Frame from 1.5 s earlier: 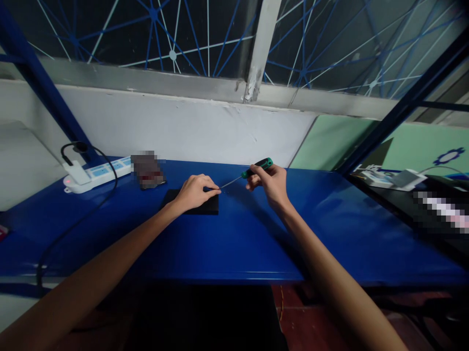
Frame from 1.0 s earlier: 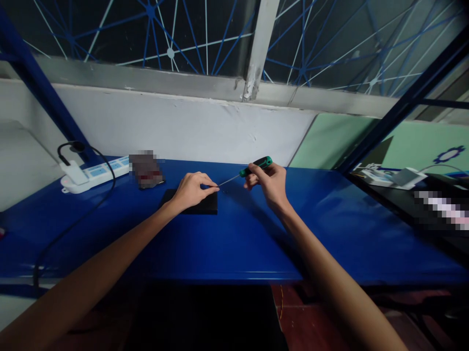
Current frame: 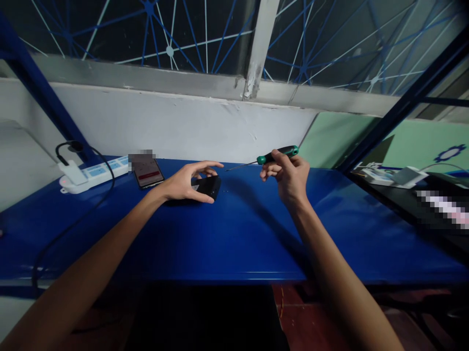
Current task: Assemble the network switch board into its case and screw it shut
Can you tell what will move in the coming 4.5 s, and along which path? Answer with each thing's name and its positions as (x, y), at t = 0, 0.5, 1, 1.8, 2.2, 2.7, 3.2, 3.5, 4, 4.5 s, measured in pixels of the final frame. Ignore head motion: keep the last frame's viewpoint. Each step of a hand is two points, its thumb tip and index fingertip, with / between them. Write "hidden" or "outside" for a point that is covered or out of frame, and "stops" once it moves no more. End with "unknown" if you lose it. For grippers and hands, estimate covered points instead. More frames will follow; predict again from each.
green and black screwdriver: (265, 159) (259, 162) (257, 164) (248, 178) (247, 182) stops
black network switch case: (195, 190) (196, 190) (195, 191) (192, 198) stops
left hand: (213, 200)/(223, 168) (215, 201)/(223, 169) (217, 202)/(224, 169) (218, 210)/(223, 180) stops
right hand: (274, 150)/(271, 164) (265, 154)/(264, 165) (263, 156)/(263, 164) (253, 164)/(257, 172) (249, 170)/(256, 179) (251, 174)/(257, 177) (249, 177)/(256, 180) (248, 174)/(261, 187) (250, 174)/(256, 185) (248, 176)/(257, 185)

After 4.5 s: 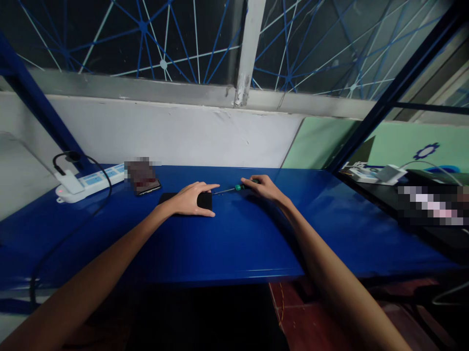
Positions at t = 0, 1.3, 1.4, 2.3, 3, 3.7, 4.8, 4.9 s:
left hand: (215, 215)/(220, 186) (215, 214)/(220, 187) (215, 215)/(220, 187) (213, 215)/(219, 186) (213, 215)/(220, 187) (214, 215)/(220, 183) (213, 195)/(213, 194) (213, 194)/(212, 195)
right hand: (242, 179)/(251, 187) (240, 187)/(247, 184) (240, 186)/(248, 186) (239, 190)/(246, 186) (240, 179)/(253, 190) (245, 171)/(251, 182) stops

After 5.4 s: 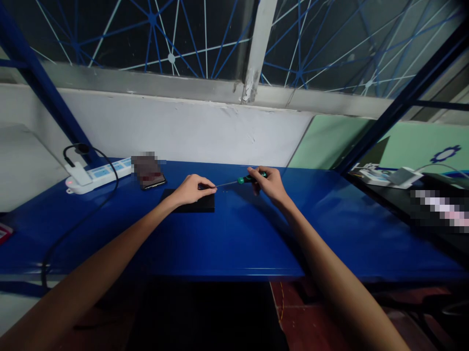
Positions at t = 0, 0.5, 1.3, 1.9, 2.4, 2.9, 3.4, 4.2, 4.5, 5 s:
green and black screwdriver: (244, 179) (244, 179) (244, 179) (244, 179) (242, 180) (241, 178) (247, 175) (254, 169) (246, 174) (246, 174)
black network switch case: (188, 201) (188, 201) (188, 201) (188, 201) (188, 201) (188, 201) (189, 201) (189, 186) stops
left hand: (218, 191)/(217, 191) (217, 193)/(216, 193) (216, 191)/(216, 190) (216, 190)/(214, 189) (216, 191)/(214, 191) (216, 191)/(214, 189) (213, 200)/(218, 181) (210, 194)/(216, 166) stops
right hand: (248, 168)/(254, 181) (248, 168)/(253, 180) (249, 167)/(254, 179) (249, 167)/(255, 179) (247, 167)/(253, 180) (246, 169)/(249, 171) (252, 165)/(255, 172) (261, 160)/(264, 168) (252, 165)/(254, 171) (252, 165)/(254, 172)

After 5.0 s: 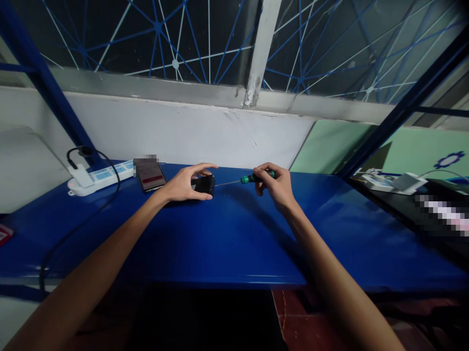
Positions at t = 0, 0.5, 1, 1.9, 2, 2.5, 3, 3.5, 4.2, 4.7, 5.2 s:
green and black screwdriver: (248, 178) (248, 180) (247, 181) (244, 194) (244, 195) (241, 195) (248, 188) (246, 188) (250, 182) stops
black network switch case: (191, 188) (191, 189) (191, 192) (191, 197) (188, 195) (186, 197) (189, 201) stops
left hand: (211, 198)/(217, 169) (212, 197)/(217, 168) (213, 200)/(218, 172) (214, 206)/(220, 184) (212, 202)/(217, 181) (209, 207)/(216, 187) (217, 205)/(223, 193) (217, 204)/(217, 203) (217, 194)/(216, 193) (217, 191)/(215, 192) (217, 189)/(215, 189)
right hand: (254, 169)/(256, 176) (254, 170)/(256, 176) (254, 173)/(254, 175) (247, 182)/(255, 191) (246, 182)/(255, 192) (243, 182)/(252, 192) (252, 177)/(259, 186) (250, 176)/(256, 187) (256, 170)/(261, 182) (255, 170)/(258, 182) (252, 169)/(258, 181)

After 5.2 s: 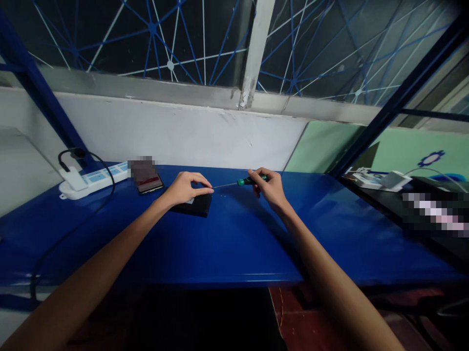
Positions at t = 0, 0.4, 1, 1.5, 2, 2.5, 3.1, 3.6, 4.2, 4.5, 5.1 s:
black network switch case: (187, 203) (186, 202) (187, 189) stops
left hand: (213, 190)/(211, 190) (204, 218)/(215, 187) (207, 195)/(210, 172) (208, 195)/(210, 172) (210, 194)/(210, 171) (211, 192)/(209, 169) (210, 195)/(210, 171) stops
right hand: (248, 170)/(254, 181) (252, 169)/(258, 181) (258, 165)/(261, 178) (253, 167)/(258, 179) (254, 167)/(257, 176) (257, 170)/(261, 169) (251, 171)/(257, 170) (251, 169)/(256, 182) (252, 183)/(252, 174) (251, 183)/(252, 174) (250, 171)/(251, 173)

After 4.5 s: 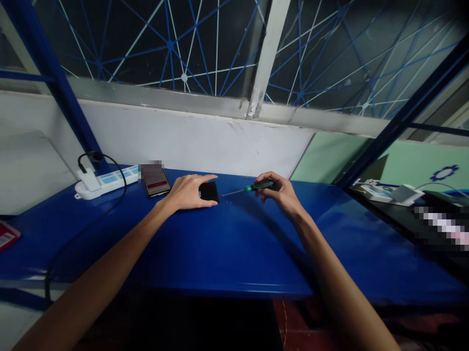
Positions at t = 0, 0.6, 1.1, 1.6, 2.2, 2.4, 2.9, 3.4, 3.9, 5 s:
right hand: (259, 191)/(259, 182) (258, 179)/(258, 181) (258, 178)/(262, 184) (258, 179)/(262, 183) (259, 178)/(263, 181) (262, 176)/(260, 185) (259, 177)/(260, 183) (257, 179)/(261, 187) (254, 182)/(262, 183) (253, 183)/(257, 188)

